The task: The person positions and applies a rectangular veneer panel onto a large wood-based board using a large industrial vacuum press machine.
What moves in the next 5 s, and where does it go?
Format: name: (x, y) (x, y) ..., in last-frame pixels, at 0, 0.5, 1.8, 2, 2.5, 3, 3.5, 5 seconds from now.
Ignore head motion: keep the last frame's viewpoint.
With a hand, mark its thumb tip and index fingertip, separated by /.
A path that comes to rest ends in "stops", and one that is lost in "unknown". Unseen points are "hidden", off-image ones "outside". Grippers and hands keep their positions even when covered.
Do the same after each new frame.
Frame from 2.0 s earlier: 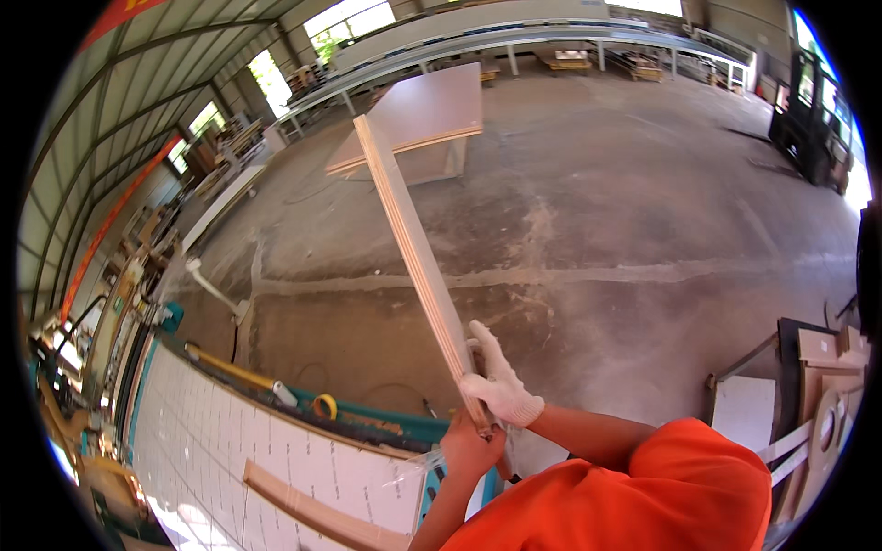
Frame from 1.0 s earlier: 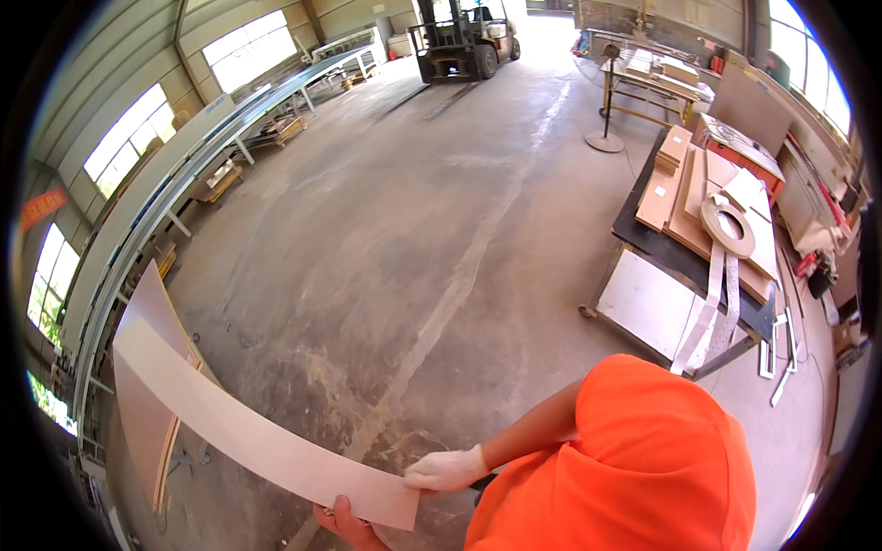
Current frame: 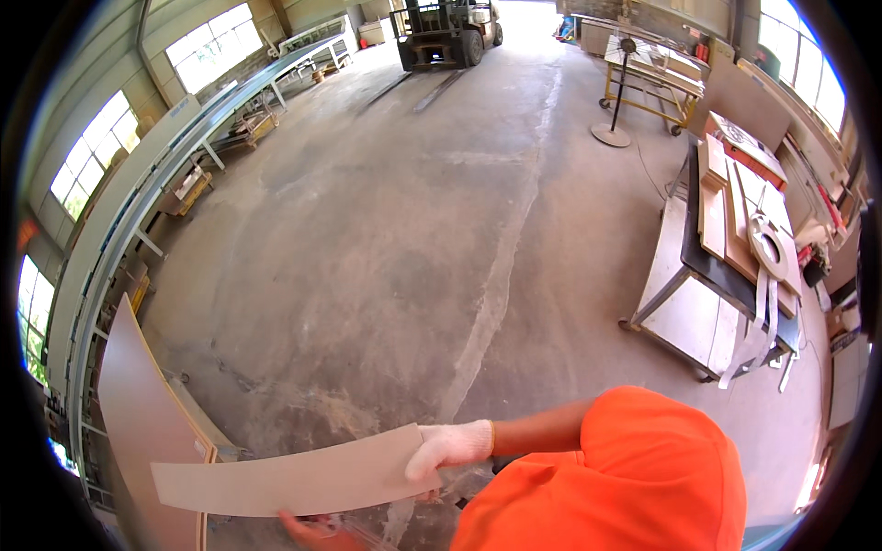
long narrow wooden board: (292, 484) (199, 470) (160, 448) (163, 446) (137, 447) stops
clear plastic film: (351, 530) (267, 511) hidden hidden (222, 484) (207, 475) (196, 457) hidden
left hand: (279, 511)/(289, 500) (200, 483)/(208, 478) (424, 547)/(434, 531) (384, 539)/(395, 543) (216, 470)/(201, 477) (195, 469)/(193, 485) (204, 468)/(210, 467) outside/(223, 542)
right hand: (414, 477)/(378, 472) (399, 396)/(391, 396) (201, 426)/(201, 430) (204, 425)/(207, 430) (206, 467)/(218, 481) (206, 473)/(205, 480) (175, 440)/(169, 443) (162, 486)/(174, 507)

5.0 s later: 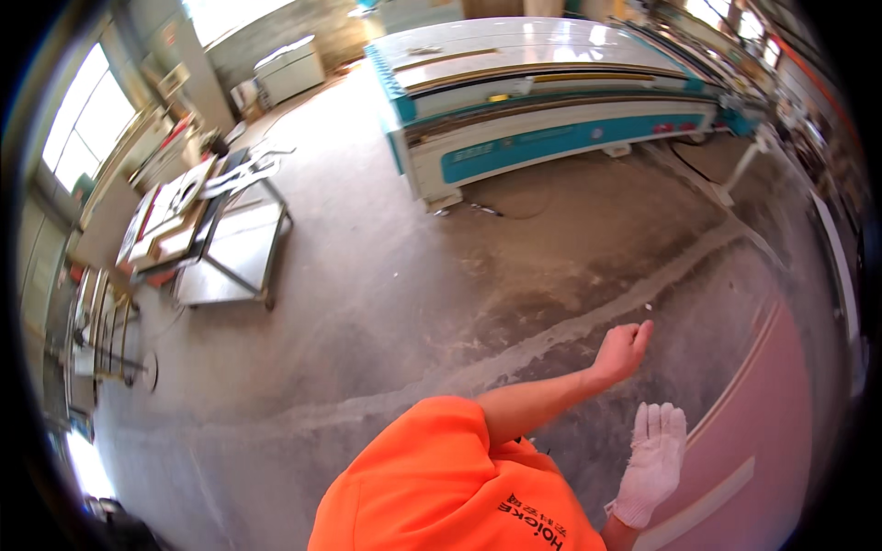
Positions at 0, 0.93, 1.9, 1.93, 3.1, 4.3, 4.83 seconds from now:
left hand: (655, 335)/(641, 353) (658, 285)/(631, 246) (703, 409)/(725, 368) (698, 431)/(723, 389) outside (415, 456)/(407, 463) (355, 449)/(359, 452)
right hand: (678, 439)/(676, 406) (660, 323)/(637, 280) (715, 429)/(744, 392) (728, 435)/(749, 398) outside (672, 485)/(678, 494) (641, 499)/(643, 506)

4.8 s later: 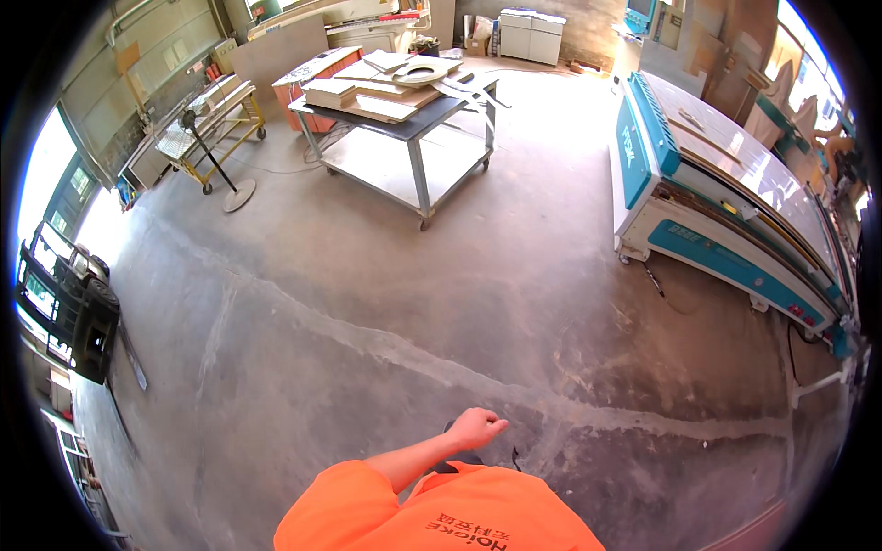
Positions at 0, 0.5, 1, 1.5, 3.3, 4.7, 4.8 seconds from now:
long narrow wooden board: hidden (662, 310) (467, 125) (364, 89) (390, 59) stops
clear plastic film: hidden hidden hidden hidden (524, 90) (551, 38) (550, 37)
left hand: (507, 423)/(497, 426) (453, 336)/(446, 343) (354, 337)/(357, 351) (351, 239)/(356, 252) (524, 96)/(527, 99) (521, 49)/(518, 53) (517, 52)/(513, 56)
right hand: outside (623, 386)/(647, 379) (483, 176)/(499, 160) (381, 107)/(391, 95) (525, 84)/(527, 82) (551, 37)/(550, 37) (550, 35)/(550, 36)

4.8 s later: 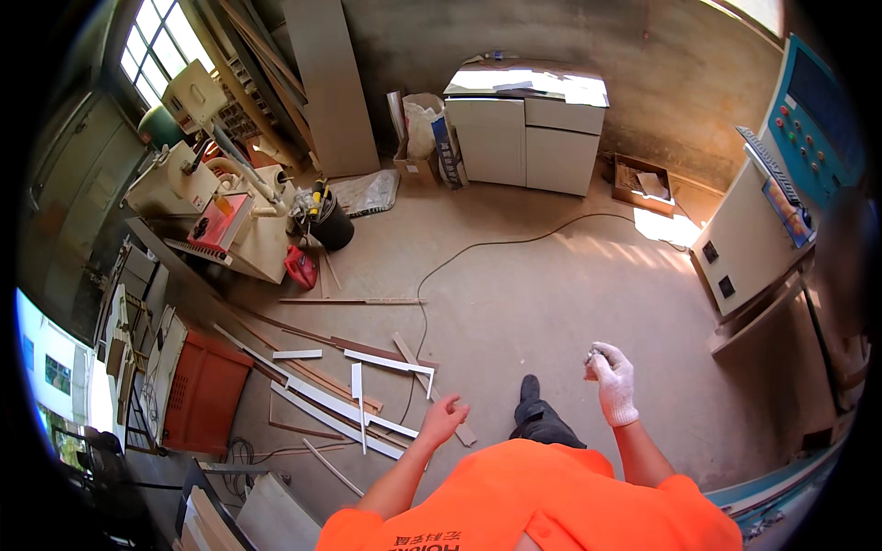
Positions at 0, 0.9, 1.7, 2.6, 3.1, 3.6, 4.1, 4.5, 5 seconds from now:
clear plastic film: (593, 361) outside hidden hidden hidden hidden hidden hidden hidden
left hand: (465, 409)/(457, 401) (375, 206)/(372, 211) (384, 152)/(380, 162) (539, 256)/(542, 259) (613, 437)/(617, 436) outside unknown
right hand: (595, 355)/(592, 344) (483, 5)/outside (523, 187)/(534, 199) (443, 379)/(441, 377) (463, 455)/(463, 449) outside outside unknown

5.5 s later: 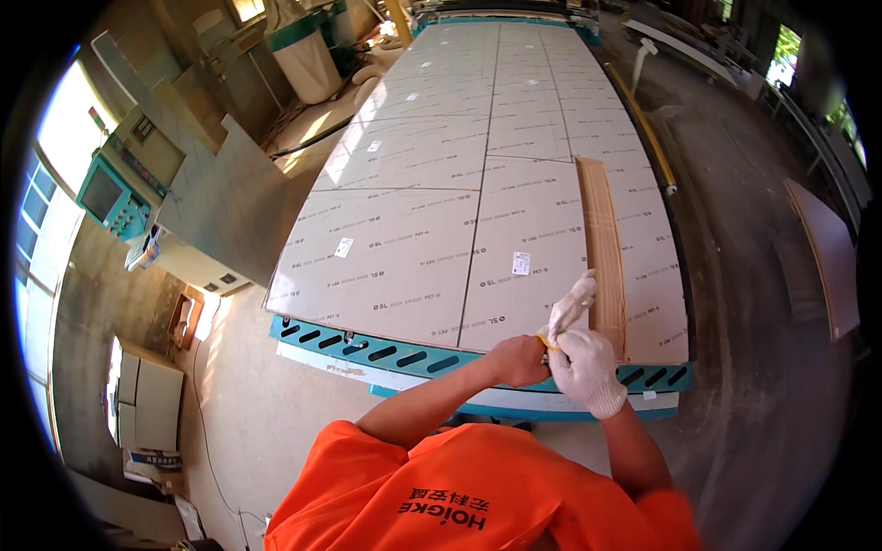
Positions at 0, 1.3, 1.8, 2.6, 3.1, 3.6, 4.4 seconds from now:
white work glove: (569, 309) (342, 276) hidden hidden hidden hidden hidden
thin wood offcut strips: hidden (310, 203) (310, 203) (305, 223) (307, 208) (304, 195) (384, 196)
left hand: (553, 372)/(544, 371) (362, 256)/(395, 255) (304, 281)/(288, 267) (277, 283)/(288, 287) (288, 284)/(294, 292) (266, 283)/(283, 278) (283, 210)/(287, 215)
right hand: (561, 347)/(567, 348) (360, 331)/(365, 332) (315, 326)/(313, 321) (308, 322)/(312, 312) (284, 268)/(293, 256) (306, 214)/(333, 212) (334, 159)/(348, 148)

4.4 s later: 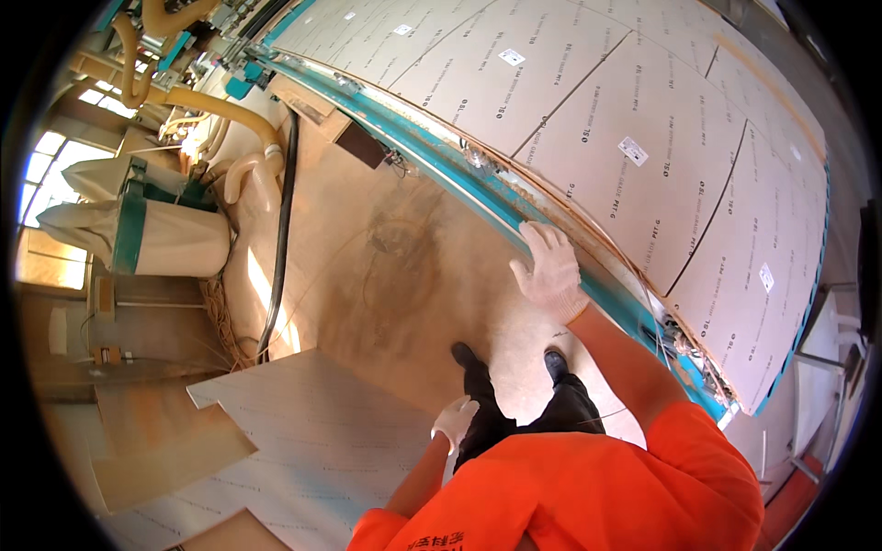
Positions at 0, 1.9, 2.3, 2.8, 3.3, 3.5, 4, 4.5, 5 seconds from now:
thin wood offcut strips: (586, 227) (314, 110) (303, 107) (283, 110) (254, 127) (257, 119) (272, 161) (260, 192) (334, 341)
left hand: (472, 401)/(468, 396) (365, 211)/(372, 216) (312, 163)/(321, 167) (293, 52)/(299, 62) (276, 69)/(280, 76) (278, 62)/(285, 66) (269, 117)/(274, 122) (259, 131)/(266, 99) (328, 241)/(346, 243)
right hand: (517, 259)/(530, 219) (325, 151)/(338, 133) (324, 152)/(331, 145) (294, 204)/(300, 207) (287, 195)/(289, 198) (294, 196)/(295, 196) (295, 211)/(298, 210) (287, 235)/(293, 226) (350, 374)/(350, 368)

